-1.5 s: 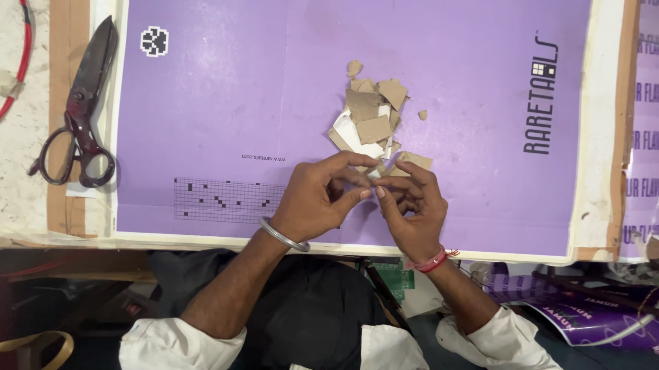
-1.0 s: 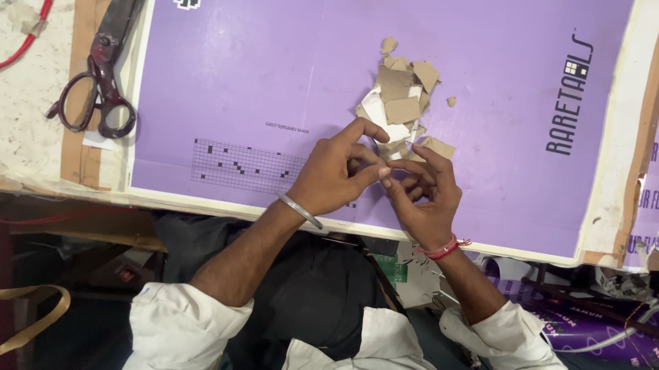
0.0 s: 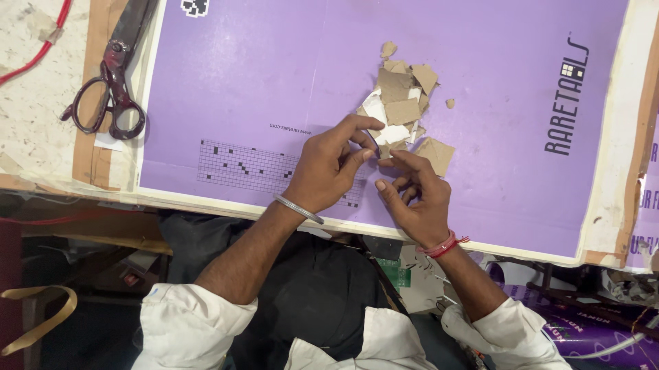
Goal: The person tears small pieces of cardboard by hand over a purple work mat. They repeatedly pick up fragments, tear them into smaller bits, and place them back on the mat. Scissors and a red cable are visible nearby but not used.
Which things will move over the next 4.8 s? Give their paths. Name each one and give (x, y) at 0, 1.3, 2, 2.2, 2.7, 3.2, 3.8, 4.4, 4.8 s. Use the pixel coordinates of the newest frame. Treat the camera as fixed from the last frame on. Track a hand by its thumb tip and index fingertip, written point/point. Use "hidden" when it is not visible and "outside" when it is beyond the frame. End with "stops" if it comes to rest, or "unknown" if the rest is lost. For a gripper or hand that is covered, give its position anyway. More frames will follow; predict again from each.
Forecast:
left hand: (369, 153)/(378, 126) (401, 165)/(413, 132) (363, 123)/(373, 102) (365, 137)/(376, 107) (371, 130)/(370, 110) (366, 127)/(373, 105) (356, 147)/(380, 114) (355, 132)/(367, 105) (354, 137)/(366, 117)
right hand: (379, 183)/(394, 151) (387, 183)/(392, 168) (358, 204)/(357, 196) stops

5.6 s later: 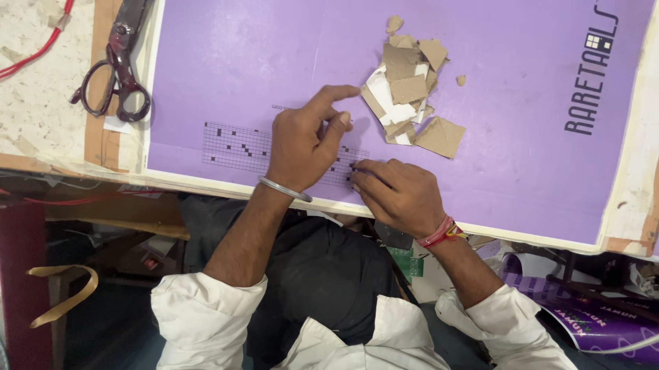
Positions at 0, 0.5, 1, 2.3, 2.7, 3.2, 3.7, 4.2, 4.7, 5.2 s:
left hand: (348, 115)/(354, 90) (350, 141)/(370, 106) (344, 127)/(354, 108) (347, 142)/(358, 105) (369, 159)/(375, 123) (351, 144)/(345, 97) (353, 135)/(353, 89) (356, 153)/(354, 95) (350, 136)/(352, 100) (355, 145)/(340, 95)
right hand: (359, 187)/(356, 177) (364, 187)/(365, 178) (359, 188)/(359, 179) (360, 187)/(357, 177) (367, 189)/(369, 182) (359, 187)/(360, 178) (360, 187)/(358, 177) (358, 187)/(357, 176) (362, 186)/(358, 175) (362, 177)/(364, 166)

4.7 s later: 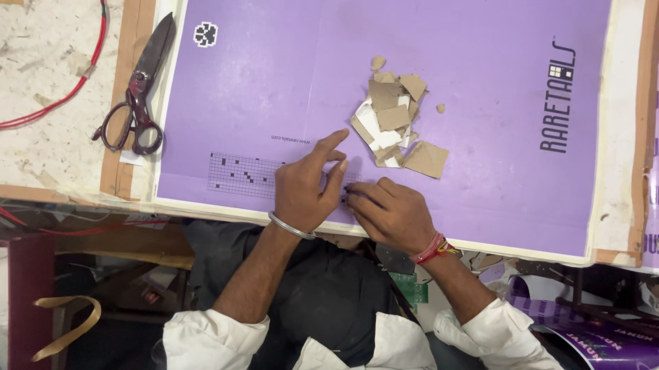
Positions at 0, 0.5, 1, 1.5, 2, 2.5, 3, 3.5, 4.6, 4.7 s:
left hand: (342, 162)/(342, 131) (347, 171)/(331, 127) (336, 159)/(345, 137) (345, 177)/(359, 156) (342, 174)/(351, 164) (347, 179)/(357, 159) (347, 175)/(353, 165) (339, 172)/(352, 165) (348, 173)/(358, 146) (340, 172)/(357, 143)

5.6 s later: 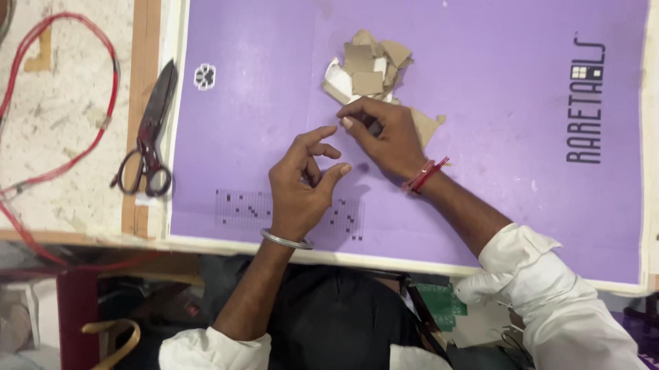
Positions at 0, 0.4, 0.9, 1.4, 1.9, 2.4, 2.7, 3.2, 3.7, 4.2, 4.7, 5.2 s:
left hand: (347, 169)/(331, 132) (349, 136)/(336, 102) (344, 139)/(335, 122) (332, 137)/(321, 116) (332, 135)/(323, 120) (279, 127)/(309, 117) (269, 128)/(304, 112) (276, 132)/(306, 113) (338, 147)/(323, 122) (337, 142)/(337, 137) (339, 138)/(333, 137) (324, 134)/(325, 127)
right hand: (348, 124)/(344, 117) (359, 111)/(348, 104) (346, 123)/(341, 117) (349, 127)/(341, 123) (335, 148)/(334, 136) (354, 137)/(328, 121) (339, 130)/(331, 120) (339, 127)/(334, 127) (337, 127)/(333, 119) (338, 129)/(333, 119) (335, 129)/(342, 128) (340, 126)/(356, 144)

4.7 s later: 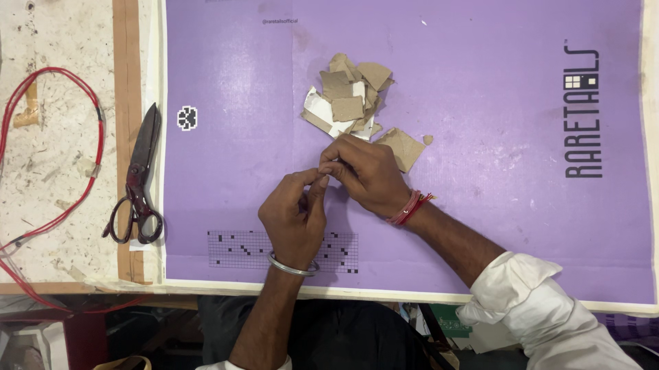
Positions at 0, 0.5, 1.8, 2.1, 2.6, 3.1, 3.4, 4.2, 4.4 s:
left hand: (326, 175)/(320, 174) (311, 173)/(311, 164) (290, 175)/(293, 152) (297, 177)/(295, 149) (297, 174)/(280, 138) (318, 178)/(287, 134) (315, 190)/(293, 138) (311, 185)/(283, 161) (306, 178)/(280, 155)
right hand: (322, 166)/(328, 164) (326, 164)/(345, 177) (323, 186)/(314, 180) (339, 172)/(311, 163) (318, 190)/(303, 171) (320, 188)/(307, 179) (322, 179)/(308, 174) (318, 177)/(311, 166) (319, 172)/(312, 165)

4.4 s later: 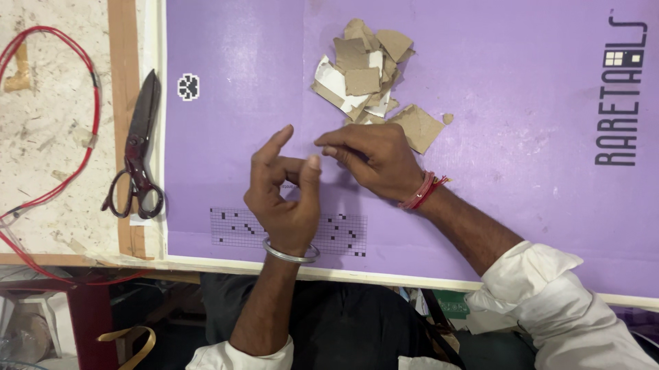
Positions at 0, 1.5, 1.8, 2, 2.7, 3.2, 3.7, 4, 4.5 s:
left hand: (315, 156)/(287, 130) (413, 295)/(364, 187) (434, 314)/(380, 210) (429, 307)/(383, 213) (389, 218)/(377, 195) (409, 140)/(501, 167) (348, 135)/outside (361, 144)/(423, 54) (338, 198)/(355, 167)
right hand: (328, 150)/(322, 142) (387, 252)/(350, 190) (390, 196)/(398, 144) (376, 233)/(363, 151) (327, 246)/(282, 192) (275, 219)/(191, 211) (229, 71)/(140, 6) (240, 88)/(147, 21) (262, 199)/(219, 170)

